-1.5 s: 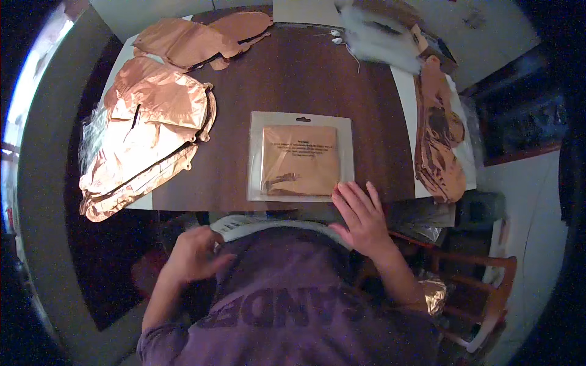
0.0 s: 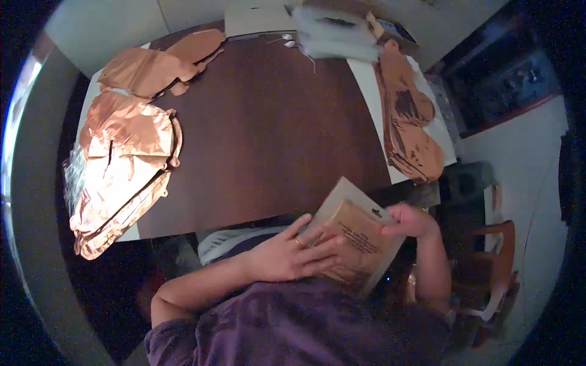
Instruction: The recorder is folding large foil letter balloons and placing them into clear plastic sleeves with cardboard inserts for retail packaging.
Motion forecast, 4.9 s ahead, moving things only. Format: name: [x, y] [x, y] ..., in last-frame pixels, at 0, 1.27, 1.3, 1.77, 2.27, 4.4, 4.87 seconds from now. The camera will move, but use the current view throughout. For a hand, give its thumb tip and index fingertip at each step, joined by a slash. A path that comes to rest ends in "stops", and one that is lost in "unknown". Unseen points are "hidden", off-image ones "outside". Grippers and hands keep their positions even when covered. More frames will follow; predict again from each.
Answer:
rose gold letter A balloon: [124, 169] [124, 169] [124, 169] [128, 154] [104, 161] [219, 144] [219, 144]
left hand: [307, 268]/[333, 257] [211, 222]/[211, 209] [200, 221]/[198, 207] [121, 175]/[121, 177] [154, 178]/[150, 169] [226, 147]/[228, 122] [347, 107]/[355, 91]
right hand: [383, 228]/[371, 215] [424, 199]/[424, 202] [429, 196]/[430, 199] [380, 139]/[383, 137] [123, 121]/[126, 117] [399, 87]/[405, 89] [425, 88]/[426, 88]

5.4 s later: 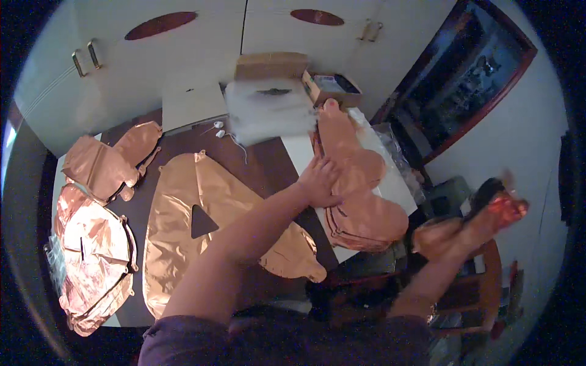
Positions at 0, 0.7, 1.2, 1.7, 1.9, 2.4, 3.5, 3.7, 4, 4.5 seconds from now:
rose gold letter F balloon: [472, 222] [229, 197] [237, 205] [243, 220] stops
rose gold letter L balloon: [110, 167] [110, 167] [110, 167] [110, 167] [110, 167] [109, 161] [109, 156] [106, 159] [112, 156] [113, 149]
left hand: [342, 200]/[338, 167] [176, 250]/[168, 220] unknown
right hand: [520, 216]/[524, 196] [193, 162]/[203, 161] [196, 185]/[196, 168] [174, 178]/[173, 165] [155, 181]/[148, 170] [149, 167]/[149, 166] [150, 181]/[138, 173] [147, 173]/[143, 170] [140, 164]/[141, 161] [129, 168]/[126, 151]

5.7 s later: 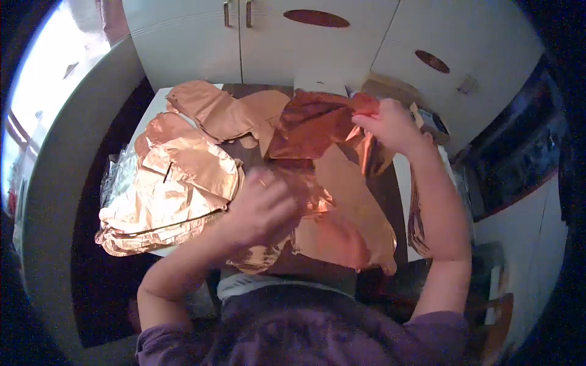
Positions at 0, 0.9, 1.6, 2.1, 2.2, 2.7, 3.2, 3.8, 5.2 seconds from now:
rose gold letter L balloon: [316, 128] [317, 206] [316, 216] [323, 217] [324, 217] [327, 228] [329, 238] [326, 236] [333, 214]
left hand: [288, 208]/[297, 189] [283, 219]/[284, 199] [292, 220]/[296, 198] [297, 223]/[302, 199] [308, 226]/[313, 203] [322, 231]/[329, 216] [325, 238]/[340, 218] [322, 239]/[341, 215] [330, 243]/[345, 224]
right hand: [353, 120]/[354, 115] [351, 253]/[348, 243] [360, 279]/[360, 281] [361, 268]/[357, 269] [361, 266]/[357, 269] [365, 261]/[358, 265] [352, 268]/[358, 264] [349, 246]/[351, 228] [340, 281]/[345, 256]

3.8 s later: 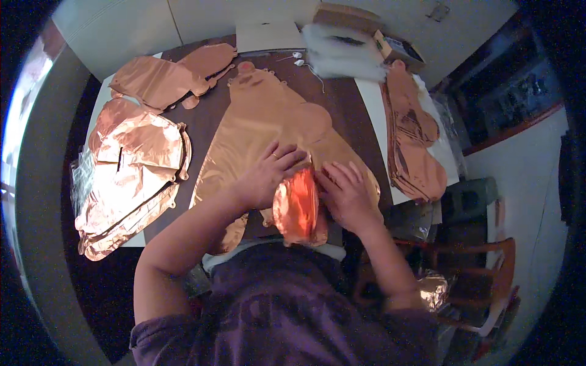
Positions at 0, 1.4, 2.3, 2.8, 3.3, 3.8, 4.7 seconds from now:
rose gold letter F balloon: [315, 121] [315, 121] [317, 121] [309, 118] [292, 127] [285, 129] [285, 131]
rose gold letter L balloon: [288, 188] [288, 161] [279, 154] stops
left hand: [291, 190]/[307, 161] [301, 193]/[315, 170] [288, 180]/[282, 152] [290, 180]/[282, 150] [290, 181]/[283, 150] [288, 181]/[282, 149] [279, 166]/[273, 129]
right hand: [324, 195]/[322, 174] [320, 236]/[320, 207] [321, 120]/[334, 113] [316, 115]/[323, 111] [304, 127]/[299, 111] [299, 135]/[291, 111] [303, 136]/[296, 113]

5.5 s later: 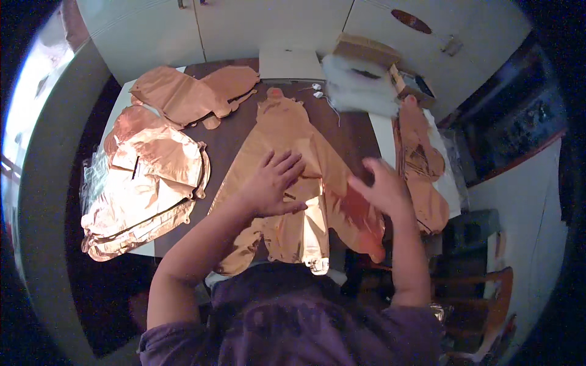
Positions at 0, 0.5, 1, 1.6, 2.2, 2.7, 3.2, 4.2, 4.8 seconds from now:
rose gold letter A balloon: [243, 172] [296, 197] [291, 203] [285, 204] [289, 194] [286, 185] [274, 192] [291, 181] [291, 189]
left hand: [304, 206]/[303, 161] [301, 204]/[303, 162] [292, 186]/[300, 158] [308, 164]/[314, 142] [317, 153]/[311, 130] [277, 144]/[271, 131] [229, 261]/[227, 256] [297, 211]/[288, 174] [275, 190]/[277, 162]
right hand: [354, 181]/[367, 162] [312, 242]/[316, 231] [308, 192]/[313, 162] [305, 201]/[312, 166] [304, 230]/[309, 191] [310, 222]/[309, 185] [307, 187]/[310, 155] [306, 175]/[308, 157] [281, 248]/[278, 231]

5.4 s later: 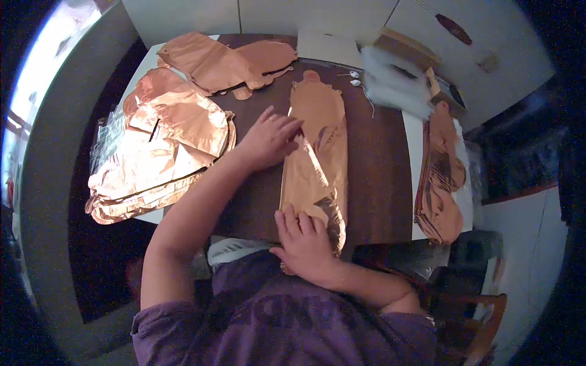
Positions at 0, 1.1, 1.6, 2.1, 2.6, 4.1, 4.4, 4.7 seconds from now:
rose gold letter A balloon: [316, 169] [318, 156] [318, 156] [318, 156] [318, 156] [308, 184] [316, 176] [321, 172]
FALL printed cardboard insert: hidden [327, 51] [328, 49] [342, 118] [323, 151] [305, 177] [312, 179] [316, 179]
left hand: [295, 146]/[301, 121] [311, 203]/[302, 159] [312, 203]/[301, 160] [293, 182]/[274, 138] [291, 191]/[301, 164] [288, 221]/[285, 205] [309, 245]/[325, 215] [311, 253]/[323, 210]
right hand: [276, 249]/[281, 214] [335, 66]/[336, 62] [340, 63]/[340, 63] [358, 144]/[351, 141] [335, 253]/[340, 198] [336, 211]/[341, 198] [338, 204]/[343, 177] [359, 174]/[372, 143]

